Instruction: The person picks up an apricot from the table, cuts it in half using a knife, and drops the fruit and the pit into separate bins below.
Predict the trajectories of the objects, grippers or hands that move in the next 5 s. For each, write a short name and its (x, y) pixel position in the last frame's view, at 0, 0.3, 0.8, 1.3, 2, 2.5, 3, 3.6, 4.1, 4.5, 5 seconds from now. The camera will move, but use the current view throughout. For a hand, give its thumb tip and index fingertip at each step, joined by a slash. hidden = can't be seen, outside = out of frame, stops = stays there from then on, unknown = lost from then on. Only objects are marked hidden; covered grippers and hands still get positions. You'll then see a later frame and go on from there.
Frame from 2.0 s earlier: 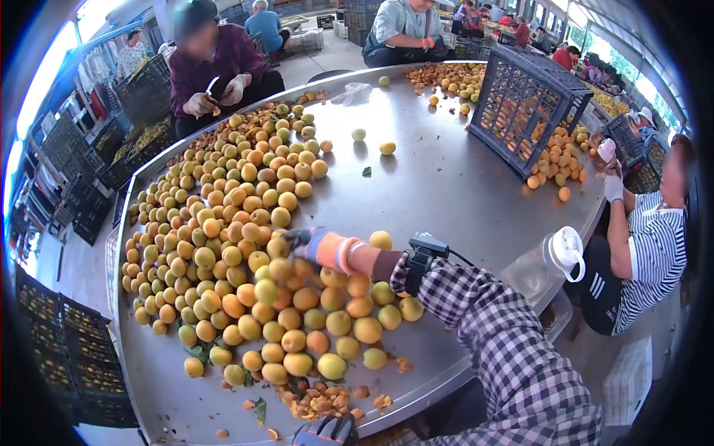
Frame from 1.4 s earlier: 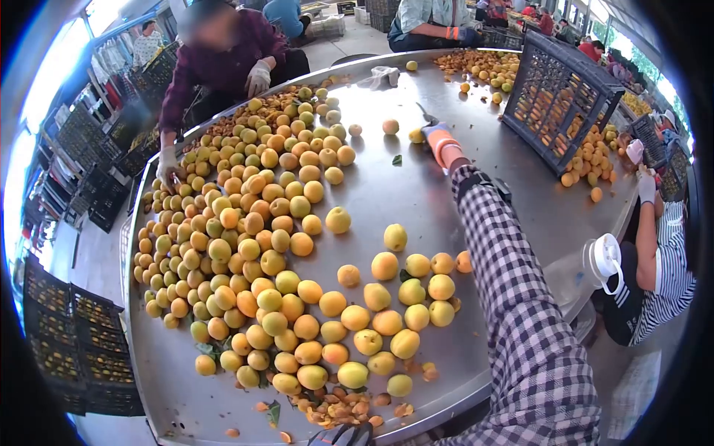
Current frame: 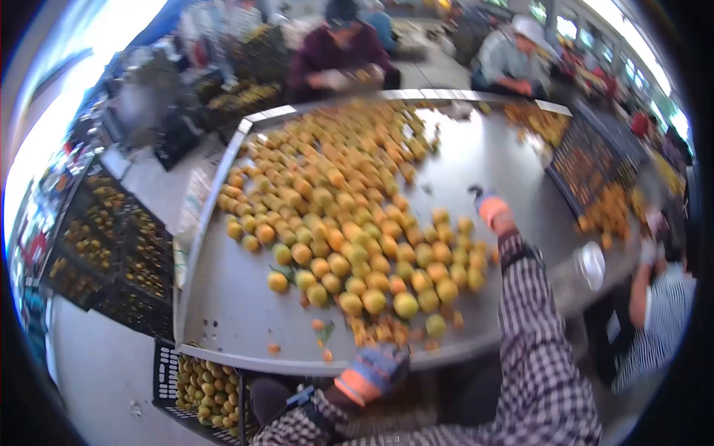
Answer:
red-handled knife: (474, 191) (453, 200) (408, 220) hidden hidden (496, 287) (453, 309) (411, 383) (404, 384) (434, 330) (428, 340)
yellow-green apricot: hidden (395, 330) (395, 330) (395, 330) (385, 335) (387, 332) (378, 346) (381, 348) (378, 352) (319, 336) (282, 348)
yellow apricot: (317, 294) (317, 294) (317, 294) (317, 294) (317, 294) (317, 294) (317, 294) (317, 294) (317, 294) (301, 304) (276, 318)
left hand: (401, 370)/(404, 353) (406, 364)/(406, 354) (404, 364)/(406, 348) (392, 357)/(396, 348) (386, 346)/(370, 329) (379, 345)/(382, 324) (378, 356)/(380, 335) (389, 364)/(377, 336) (385, 366)/(375, 341) (308, 332)/(319, 316) (297, 283)/(283, 274)
right hand: (473, 197)/(471, 193) (482, 231)/(486, 229) (412, 236)/(408, 217) (487, 280)/(485, 271) (447, 294)/(453, 277) (477, 306)/(477, 289) (442, 323)/(438, 307) (395, 358)/(391, 346) (386, 359)/(383, 348) (415, 329)/(413, 322) (412, 338)/(408, 329)

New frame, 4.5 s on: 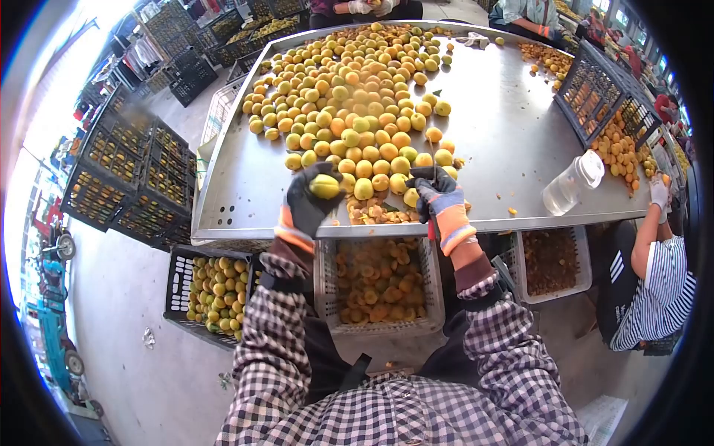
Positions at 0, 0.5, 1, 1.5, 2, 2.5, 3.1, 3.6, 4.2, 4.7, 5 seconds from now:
red-handled knife: (433, 184) (427, 195) (411, 201) (403, 193) (407, 198) (413, 189) (402, 184) (400, 211) (404, 190) (411, 182) (420, 171)
yellow-green apricot: (325, 186) (289, 200) (257, 213) (201, 284) hidden hidden hidden hidden hidden hidden hidden
yellow apricot: (306, 177) (283, 181) (258, 187) (190, 262) hidden hidden hidden hidden hidden hidden hidden
yellow apricot: hidden hidden hidden hidden hidden hidden (314, 134) (267, 124) hidden hidden hidden
left hand: (315, 177)/(327, 166) (310, 164)/(298, 158) (254, 191)/(263, 180) (183, 268)/(197, 257) (213, 211)/(207, 200) (317, 128)/(302, 118) (322, 140)/(306, 125) (263, 124)/(270, 121) (190, 226)/(186, 215) (334, 134)/(325, 119) (298, 112)/(298, 106)
right hand: (414, 180)/(413, 174) (412, 191)/(408, 183) (397, 196)/(392, 191) (389, 201)/(384, 193) (392, 199)/(388, 195) (399, 197)/(394, 189) (389, 194)/(385, 187) (394, 202)/(388, 195) (393, 199)/(388, 191) (397, 192)/(392, 184) (407, 180)/(402, 173)

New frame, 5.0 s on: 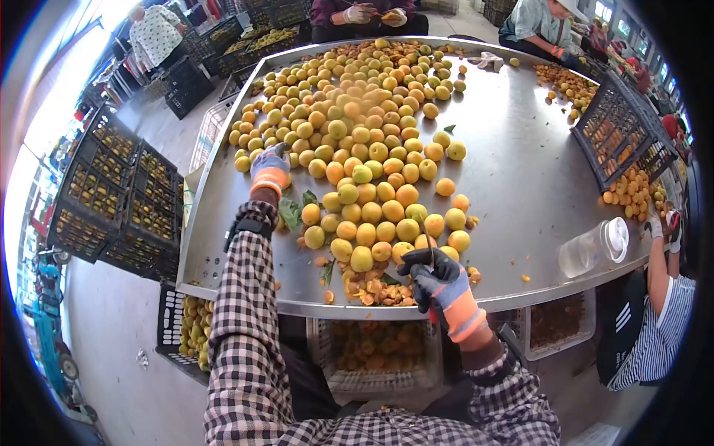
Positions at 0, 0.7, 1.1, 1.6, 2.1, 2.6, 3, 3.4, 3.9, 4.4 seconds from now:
red-handled knife: (431, 259) (440, 258) (427, 270) (432, 274) (447, 268) (457, 268) (457, 267) (457, 273) (441, 289) (469, 287)
yellow apricot: hidden (275, 162) (175, 265) hidden hidden hidden hidden hidden hidden hidden
yellow apricot: hidden (266, 180) (177, 283) hidden hidden hidden hidden hidden hidden hidden
yellow-green apricot: hidden hidden hidden hidden hidden hidden hidden (338, 154) (175, 285) (210, 274)
left hand: (287, 155)/(288, 146) (267, 165)/(272, 157) (169, 273)/(174, 261) (266, 222)/(260, 200) (373, 172)/(376, 160) (393, 177)/(383, 154) (381, 162)/(376, 148) (351, 166)/(339, 146) (182, 293)/(172, 283) (193, 258)/(187, 250)
right hand: (414, 271)/(408, 260) (423, 276)/(417, 264) (411, 283)/(403, 273) (414, 278)/(409, 264) (430, 272)/(425, 259) (435, 272)/(431, 262) (435, 271)/(433, 262) (437, 284)/(432, 269) (422, 303)/(416, 290) (449, 292)/(443, 279)

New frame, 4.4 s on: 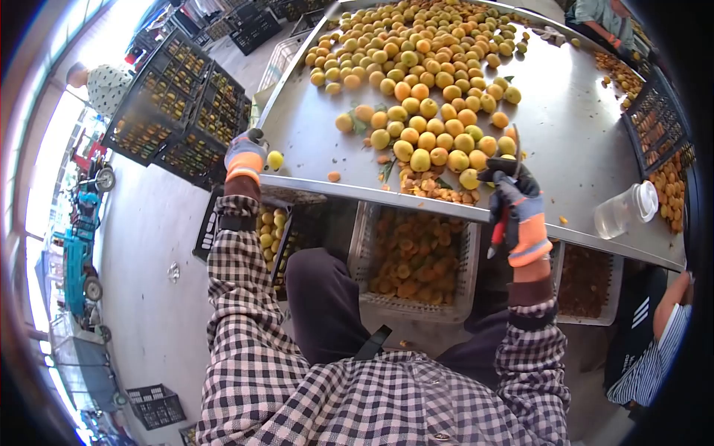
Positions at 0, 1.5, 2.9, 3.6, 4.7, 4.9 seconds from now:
yellow-green apricot: (274, 161) (378, 132) hidden hidden hidden hidden
left hand: (262, 143)/(257, 137) (379, 131)/(379, 127) (392, 121)/(398, 97) (389, 137)/(398, 117) (219, 196)/(230, 196) (264, 166)/(261, 154)
right hand: (498, 174)/(493, 163) (486, 176)/(482, 164) (509, 164)/(505, 156) (500, 171)/(496, 162) (508, 171)/(505, 161) (509, 168)/(505, 158)

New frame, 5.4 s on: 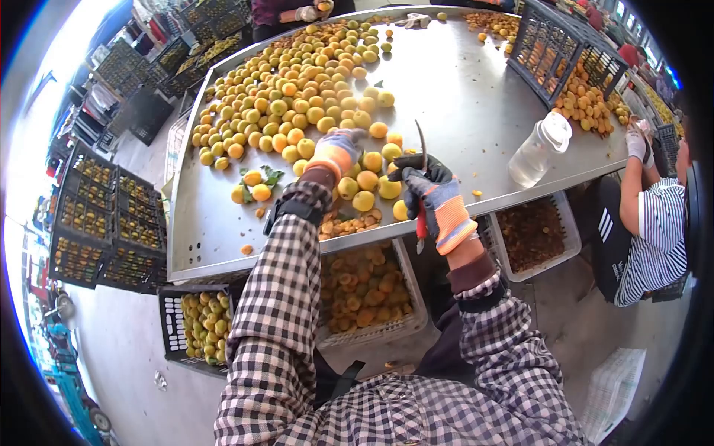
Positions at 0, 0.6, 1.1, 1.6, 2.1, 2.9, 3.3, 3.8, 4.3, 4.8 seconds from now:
red-handled knife: (424, 167) (433, 169) (447, 169) (439, 169) (430, 174) (409, 173) (389, 185) (324, 215) (304, 238) (301, 237)
yellow apricot: hidden hidden (362, 211) (290, 191) (178, 312) hidden hidden hidden hidden hidden
yellow-orange apricot: (252, 178) (252, 178) (252, 178) (252, 178) (252, 178) (252, 178) (224, 200) (242, 232) (267, 248) (270, 245)
left hand: (360, 147)/(362, 136) (343, 179)/(348, 169) (347, 216)/(367, 201) (292, 205)/(286, 180) (179, 318)/(171, 313) (247, 199)/(241, 182) (223, 203)/(224, 188) (251, 243)/(245, 208) (292, 257)/(263, 223) (286, 259)/(264, 228)
right hand: (405, 171)/(400, 162) (415, 168)/(408, 160) (431, 164)/(425, 156) (421, 167)/(415, 161) (411, 169)/(405, 161) (393, 179)/(386, 172) (375, 190)/(367, 181) (323, 240)/(324, 227) (312, 259)/(310, 250) (307, 260)/(305, 248)

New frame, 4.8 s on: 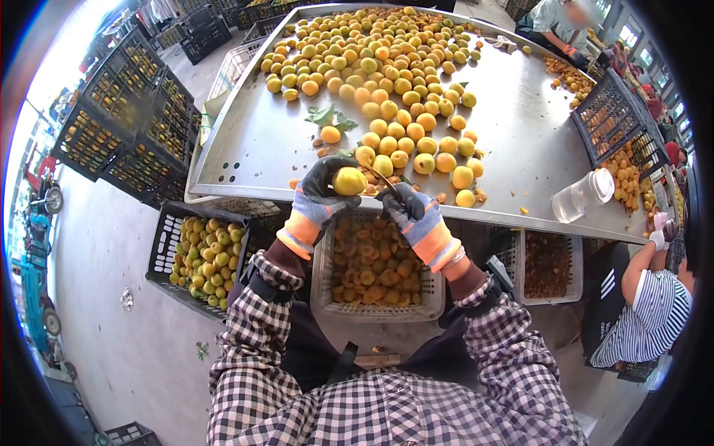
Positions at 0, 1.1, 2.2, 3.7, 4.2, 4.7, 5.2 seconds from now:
red-handled knife: (386, 184) (380, 192) (372, 200) (381, 189) (384, 185) (386, 184) hidden
yellow-orange apricot: (349, 181) (354, 184) (355, 189) (375, 184) (377, 177) (379, 175) (381, 172)
left hand: (359, 201)/(352, 162) (363, 203)/(362, 169) (362, 204)/(366, 173) (363, 177)/(391, 183) (368, 165)/(393, 178) (362, 162)/(396, 175) (384, 176)/(387, 166)
right hand: (384, 208)/(385, 197) (390, 217)/(390, 201) (377, 229)/(372, 204) (372, 220)/(374, 207) (372, 212)/(376, 196) (378, 211)/(383, 195) (380, 211)/(387, 187)

